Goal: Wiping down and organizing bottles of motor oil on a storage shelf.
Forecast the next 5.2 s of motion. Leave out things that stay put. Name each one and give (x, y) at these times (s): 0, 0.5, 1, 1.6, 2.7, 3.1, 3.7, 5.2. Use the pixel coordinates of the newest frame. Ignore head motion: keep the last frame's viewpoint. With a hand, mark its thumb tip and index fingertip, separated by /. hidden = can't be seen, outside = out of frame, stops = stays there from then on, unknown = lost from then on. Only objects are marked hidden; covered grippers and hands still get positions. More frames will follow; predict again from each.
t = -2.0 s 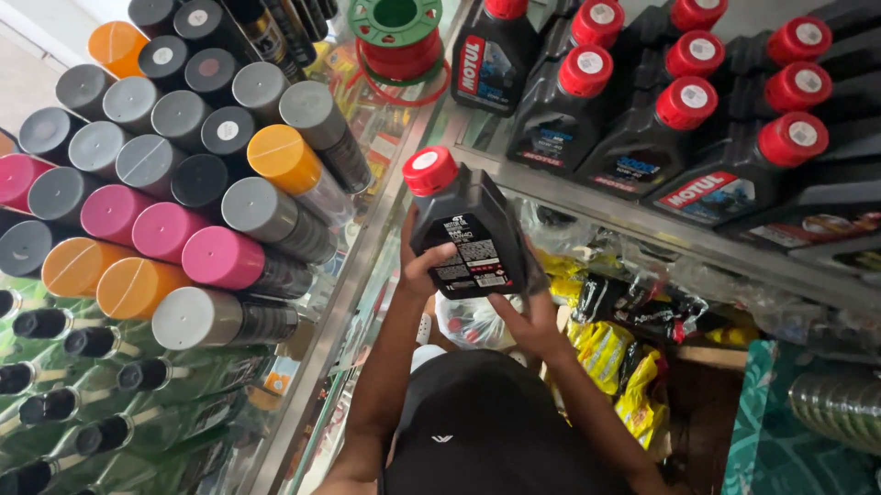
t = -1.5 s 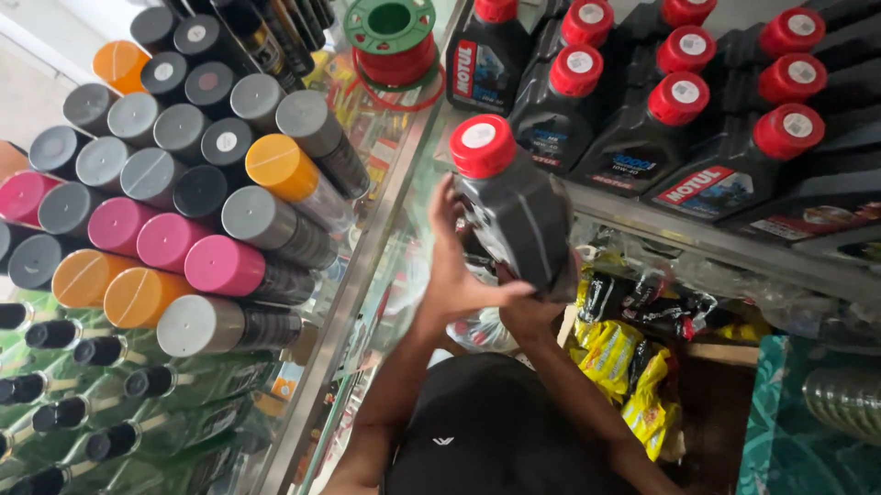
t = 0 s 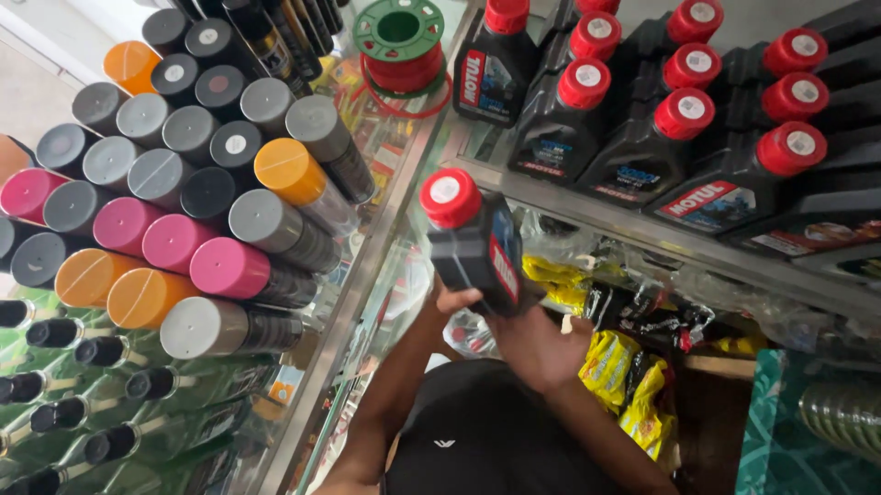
black Motul oil bottle with white sticker on red cap: (475, 245) (453, 230) (458, 253) (480, 265) (469, 103) (481, 102) (483, 98) (483, 92)
black Motul oil bottle with plain red cap: (494, 66) (494, 66) (494, 66) (494, 66) (494, 66) (494, 66) (494, 66) (474, 15)
grey wiping cloth: (522, 289) (517, 313) (544, 308) hidden hidden (539, 49) (560, 74) hidden
left hand: (484, 300)/(477, 256) (464, 279)/(456, 232) (457, 285)/(452, 228) (464, 279)/(475, 217) (457, 99)/(444, 66) (468, 91)/(451, 62) (471, 81)/(452, 52) (461, 87)/(448, 48)
right hand: (578, 321)/(515, 272) (524, 310)/(525, 291) (550, 299)/(574, 316) (489, 287)/(479, 242) (474, 119)/(475, 76) (525, 70)/(533, 17) (533, 37)/outside (481, 31)/outside

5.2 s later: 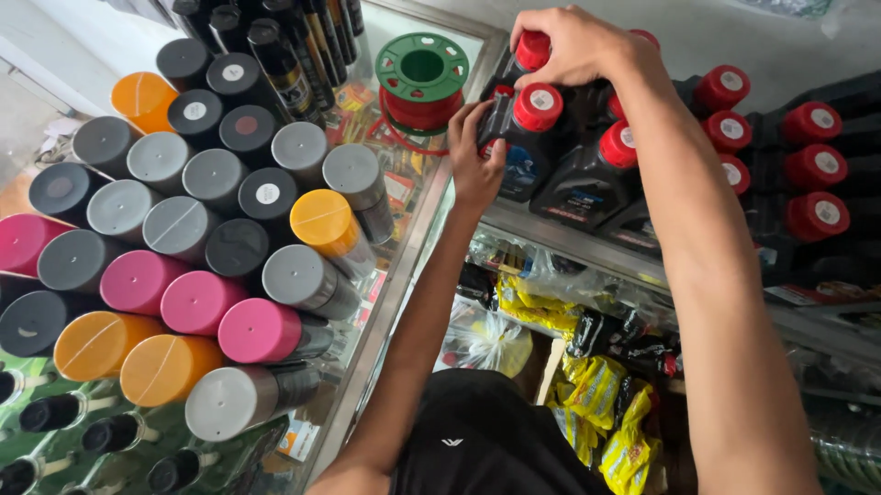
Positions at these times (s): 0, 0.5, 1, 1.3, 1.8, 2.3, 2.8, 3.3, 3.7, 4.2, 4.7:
black Motul oil bottle with plain red cap: (520, 71) (503, 44) (607, 323) (573, 357) (557, 325) (566, 316) (567, 317) (558, 299) (566, 312) (589, 345) (564, 335)
grey wiping cloth: hidden hidden hidden hidden (601, 317) (596, 301) (554, 283) (566, 317) (553, 332) (610, 296) (588, 323)
left hand: (501, 144)/(491, 104) (502, 137)/(465, 100) (530, 204)/(478, 116) (531, 317)/(516, 253) (534, 326)/(517, 294) (539, 315)/(527, 291) (540, 320)/(530, 288) (514, 302)/(506, 272) (513, 318)/(521, 284) (565, 356)/(549, 317) (547, 356)/(530, 303)
right hand: (525, 88)/(520, 49) (530, 41)/(557, 36) (740, 191)/(697, 124) (590, 282)/(536, 188) (610, 302)/(625, 284) (559, 335)/(589, 274) (531, 339)/(567, 268) (529, 368)/(579, 308) (510, 385)/(529, 326) (560, 316)/(600, 274) (547, 339)/(584, 301)

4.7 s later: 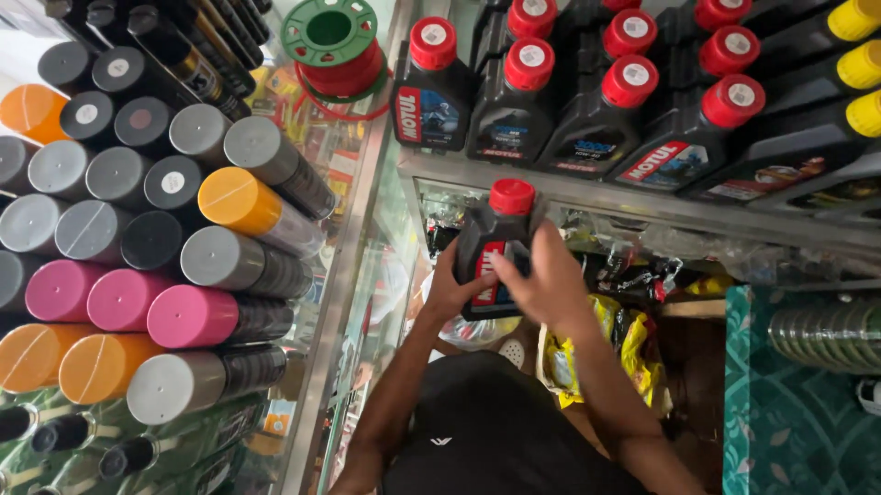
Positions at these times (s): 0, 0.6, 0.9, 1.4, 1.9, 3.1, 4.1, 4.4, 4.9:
black Motul oil bottle with plain red cap: (496, 253) (488, 249) (491, 260) (469, 238) (463, 239) (500, 238) (478, 240) (478, 245) (478, 252)
grey wiping cloth: (526, 241) (517, 228) (538, 263) (518, 265) (511, 245) (538, 223) (526, 214) (521, 211) (520, 207)
left hand: (502, 283)/(481, 238) (489, 272)/(476, 232) (471, 273)/(471, 244) (452, 250)/(448, 231) (437, 256)/(447, 238) (506, 284)/(486, 213) (438, 265)/(434, 246) (432, 270)/(446, 241) (443, 281)/(466, 221)
right hand: (488, 263)/(522, 222) (469, 289)/(524, 207) (501, 295)/(523, 223) (480, 345)/(514, 267) (480, 334)/(506, 246) (511, 274)/(532, 220) (482, 357)/(499, 281) (473, 317)/(501, 223) (496, 299)/(514, 252)

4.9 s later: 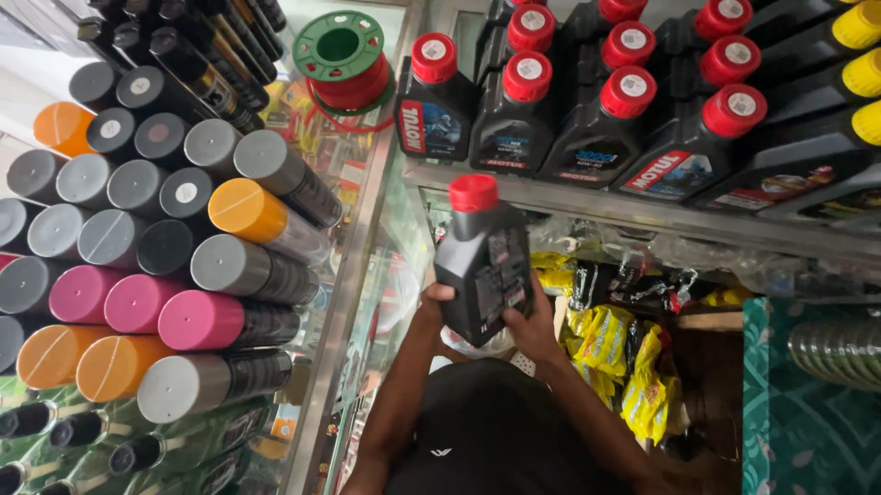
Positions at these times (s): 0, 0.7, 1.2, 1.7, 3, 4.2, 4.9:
black Motul oil bottle with plain red cap: (483, 264) (488, 254) (487, 256) (475, 249) (544, 238) (530, 284) (542, 296)
grey wiping cloth: (521, 222) (518, 216) (526, 237) (528, 242) hidden (595, 292) (635, 275)
left hand: (446, 292)/(472, 233) (497, 276)/(476, 238) (505, 282)/(476, 244) (477, 263)/(461, 237) (553, 279)/(506, 187) (502, 319)/(526, 289) (515, 330)/(543, 295)
right hand: (500, 312)/(521, 266) (491, 291)/(516, 202) (487, 294)/(518, 219) (481, 321)/(514, 240) (522, 305)/(559, 267) (587, 390)/(589, 290) (575, 366)/(602, 274)

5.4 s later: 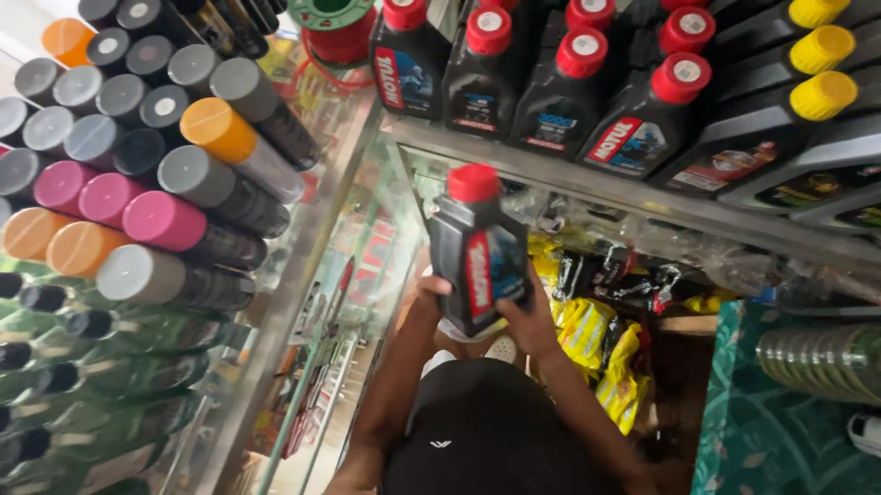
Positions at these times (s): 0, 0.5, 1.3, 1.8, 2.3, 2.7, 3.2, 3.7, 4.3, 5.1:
black Motul oil bottle with plain red cap: (479, 256) (432, 261) (369, 297) (364, 337) (355, 327) (353, 329) (409, 315) (481, 279) (528, 239) (440, 250)
grey wiping cloth: (518, 244) (495, 278) (365, 320) (334, 300) (337, 298) (340, 297) (416, 285) (487, 290) (551, 293) (495, 268)
left hand: (454, 275)/(469, 237) (443, 283)/(405, 239) (394, 325)/(351, 286) (374, 373)/(347, 314) (371, 352)/(341, 310) (380, 358)/(335, 316) (420, 337)/(387, 292) (490, 285)/(458, 260) (547, 258)/(503, 221) (457, 272)/(394, 228)
right hand: (492, 306)/(514, 259) (442, 317)/(494, 275) (320, 376)/(364, 292) (346, 386)/(320, 281) (312, 388)/(339, 279) (336, 364)/(321, 311) (399, 317)/(404, 271) (513, 288)/(504, 245) (627, 279)/(547, 267) (514, 287)/(480, 232)

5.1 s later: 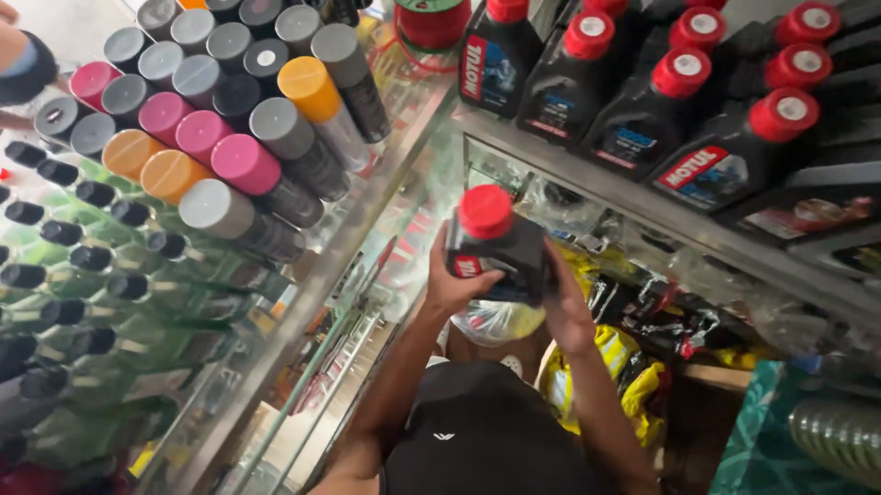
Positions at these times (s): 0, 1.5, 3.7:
black Motul oil bottle with plain red cap: (496, 250) (473, 213) (460, 182)
grey wiping cloth: (551, 279) (491, 162) (512, 274)
left hand: (507, 275)/(451, 220) (475, 247)/(488, 193) (487, 239)/(430, 147)
right hand: (568, 302)/(541, 241) (446, 250)/(496, 142) (507, 283)/(532, 248)

